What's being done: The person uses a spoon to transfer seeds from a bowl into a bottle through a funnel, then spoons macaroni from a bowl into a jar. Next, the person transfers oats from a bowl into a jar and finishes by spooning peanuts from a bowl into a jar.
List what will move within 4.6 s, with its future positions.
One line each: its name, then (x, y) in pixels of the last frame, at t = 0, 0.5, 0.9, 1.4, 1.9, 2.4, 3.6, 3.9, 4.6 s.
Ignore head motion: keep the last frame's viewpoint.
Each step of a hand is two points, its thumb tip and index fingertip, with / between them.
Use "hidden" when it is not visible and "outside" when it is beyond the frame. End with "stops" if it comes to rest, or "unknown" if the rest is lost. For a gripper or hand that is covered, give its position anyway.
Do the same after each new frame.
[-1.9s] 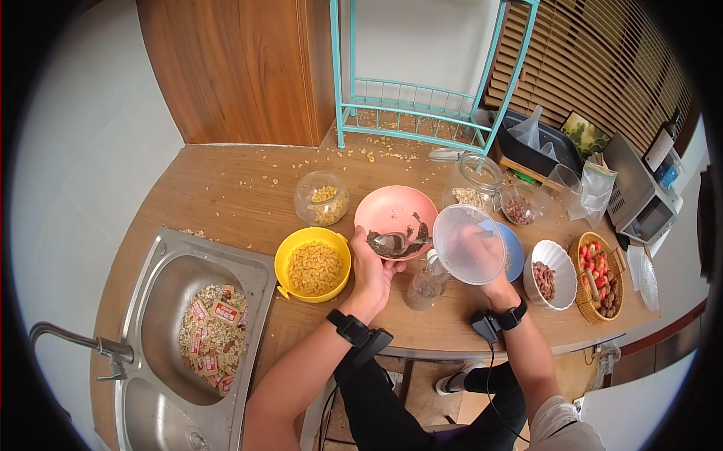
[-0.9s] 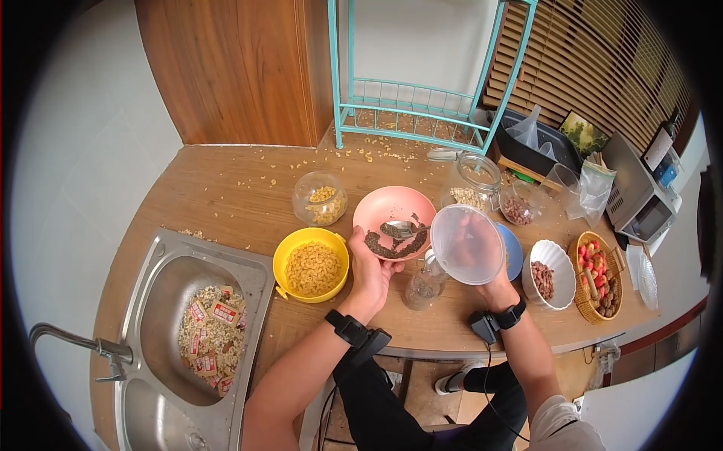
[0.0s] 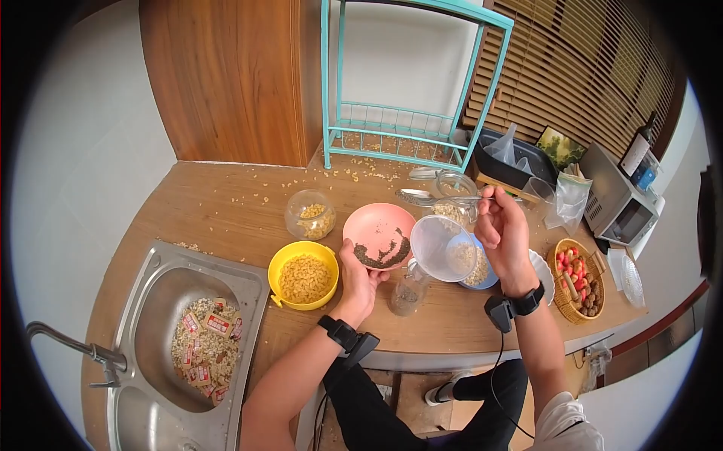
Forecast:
metal spoon: (448, 198) (488, 216) (489, 224) (497, 227) (499, 221) (503, 190) (400, 245) (403, 250) (407, 249)
right hand: (502, 189)/(487, 195) (545, 194)/(531, 206) (551, 195)/(535, 211) (552, 192)/(530, 215) (540, 179)/(520, 210) (553, 190)/(532, 190) (436, 247)/(419, 250) (442, 246)/(426, 249) (449, 240)/(431, 244)

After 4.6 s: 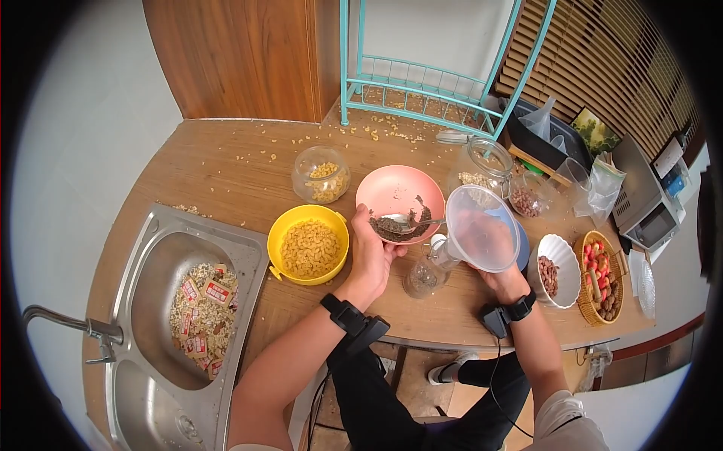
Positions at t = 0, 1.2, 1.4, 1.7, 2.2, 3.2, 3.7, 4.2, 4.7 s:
pink bowl: (400, 204) (399, 205) (400, 205) (400, 205) (399, 204) (400, 203) (398, 192) (401, 191) (385, 161)
metal spoon: (430, 222) (540, 174) (547, 195) (545, 208) (568, 212) (500, 167) (482, 185) (469, 183) (464, 192)
left hand: (359, 205)/(395, 209) (363, 204)/(395, 209) (363, 204)/(395, 209) (361, 203)/(395, 208) (361, 203)/(395, 208) (360, 203)/(398, 206) (355, 190)/(393, 190) (361, 190)/(398, 196) (340, 166)/(372, 169)
right hand: (480, 218)/(460, 220) (593, 175)/(573, 171) (607, 189)/(588, 192) (613, 199)/(591, 206) (628, 206)/(597, 214) (541, 187)/(529, 190) (507, 199)/(499, 203) (506, 202)/(497, 207) (495, 206)/(486, 209)

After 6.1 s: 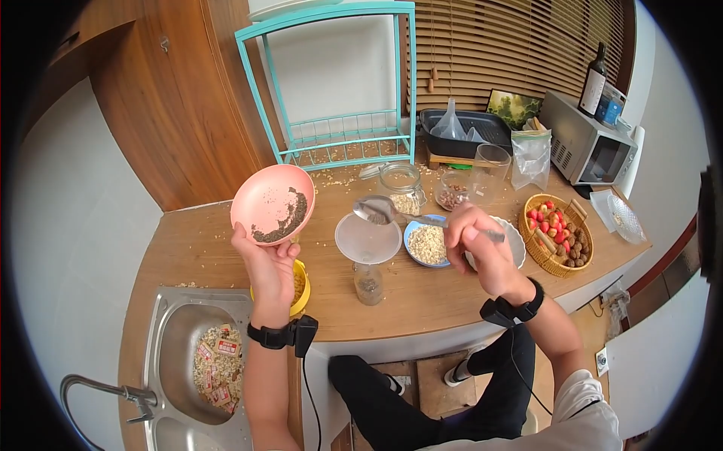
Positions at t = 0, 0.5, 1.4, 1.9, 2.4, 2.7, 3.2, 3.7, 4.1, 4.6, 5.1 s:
pink bowl: (273, 204) (272, 203) (302, 194) (320, 180) (334, 182) (345, 183) (360, 193) (366, 203) (267, 173) (303, 217) (327, 233)
metal spoon: (423, 220) (410, 195) hidden hidden hidden hidden hidden hidden hidden (372, 219) (382, 215)
left hand: (238, 220)/(266, 212) (236, 219)/(263, 210) (254, 214)/(277, 196) (281, 199)/(298, 194) (307, 205)/(305, 187) (323, 207)/(311, 185) (353, 221)/(322, 206) (360, 240)/(326, 215) (245, 204)/(247, 194) (284, 212)/(276, 233) (307, 224)/(301, 241)
right hand: (465, 232)/(454, 244) (446, 211)/(432, 217) (385, 232)/(379, 239) (386, 237)/(382, 245) (385, 239)/(381, 247) (386, 238)/(382, 246) (386, 238)/(382, 246) (387, 237)/(382, 246) (387, 237)/(383, 243) (394, 229)/(387, 233) (401, 224)/(392, 227)

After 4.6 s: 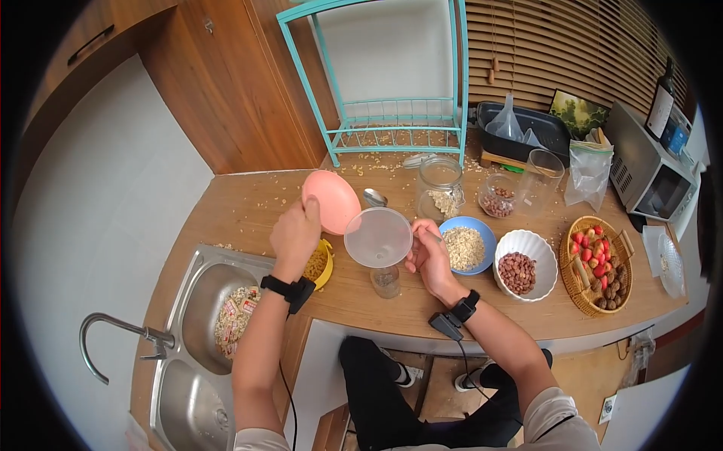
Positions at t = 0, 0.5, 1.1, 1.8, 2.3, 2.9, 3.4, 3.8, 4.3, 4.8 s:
pink bowl: (331, 202) (361, 218) (378, 223) stops
metal spoon: (399, 214) (409, 212) (407, 214) (395, 217) (389, 217) (389, 219) (391, 220) (379, 207) (349, 183) (346, 175)
yellow bowl of macaroni: (307, 264) (307, 264) (307, 264) (307, 264) (298, 265) (301, 264) (297, 237) (274, 191) (262, 189) (271, 193)
left hand: (310, 196)/(304, 214) (340, 207)/(335, 221) (347, 218)/(339, 229) (264, 244)/(269, 252) (307, 289)/(273, 243) (317, 289)/(286, 240) (312, 267)/(283, 213) (288, 213)/(255, 177) (283, 199)/(248, 183) (291, 203)/(255, 187)
right hand: (419, 229)/(411, 232) (427, 225)/(417, 226) (426, 223)/(416, 227) (423, 225)/(413, 230) (424, 224)/(414, 228) (425, 223)/(413, 228) (425, 225)/(414, 230) (415, 210)/(404, 216) (382, 171)/(375, 180) (378, 163)/(368, 172)

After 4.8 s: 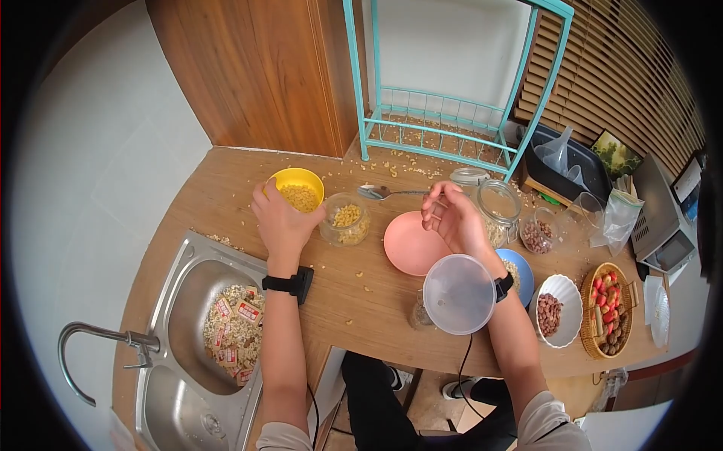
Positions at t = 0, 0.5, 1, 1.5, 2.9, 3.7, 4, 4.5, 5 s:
metal spoon: (406, 192) (411, 191) (390, 163) (387, 178) (385, 179) (388, 201) (390, 197) (383, 174) (384, 191)
yellow bowl of macaroni: (296, 193) (310, 199) (319, 192) (333, 200) (307, 198) (302, 194) (311, 196) (330, 200) (328, 201)
round glass jar with macaroni: (343, 220) (349, 245) stops
left hand: (318, 207)/(273, 181) (324, 224)/(289, 181) (332, 219)/(294, 160) (343, 230)/(311, 168) (319, 224)/(285, 170) (312, 222)/(277, 167) (321, 226)/(293, 166) (332, 234)/(313, 164) unknown
right hand: (449, 185)/(436, 195) (455, 186)/(441, 194) (433, 154)/(415, 164) (413, 166)/(392, 176) (425, 159)/(406, 168) (410, 179)/(399, 194) (409, 179)/(399, 194) (410, 171)/(395, 178) (405, 175)/(391, 190)

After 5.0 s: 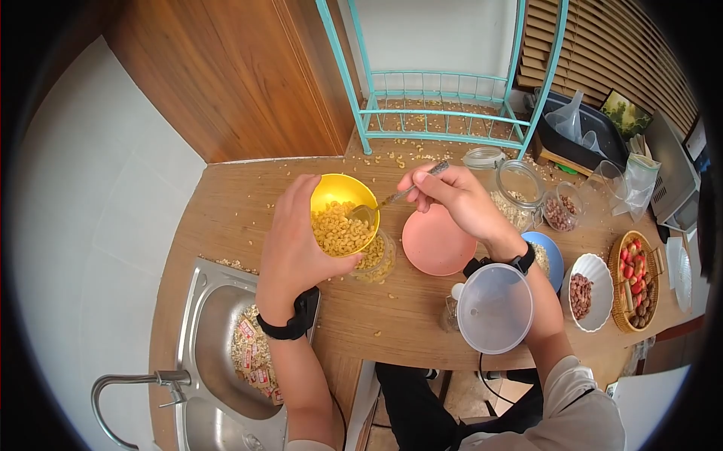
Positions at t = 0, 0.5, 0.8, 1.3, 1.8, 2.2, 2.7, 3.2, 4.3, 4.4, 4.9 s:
metal spoon: (395, 196) (394, 191) (400, 192) (400, 207) (387, 191) (388, 201) (390, 199) (390, 196) (403, 194) (394, 187) (384, 206)
yellow bowl of macaroni: (334, 215) (332, 216) (312, 215) (310, 213) (324, 215) (333, 216) (337, 216) (311, 217) (304, 212) (314, 214) (328, 216)
right hand: (418, 175)/(403, 193) (431, 163)/(413, 177) (437, 158)/(423, 173) (421, 185)/(412, 204) (416, 177)/(401, 189) (414, 181)/(400, 197) (416, 173)/(400, 190) (427, 164)/(411, 179) (439, 166)/(423, 184) (433, 168)/(415, 182) (410, 185)/(396, 200)

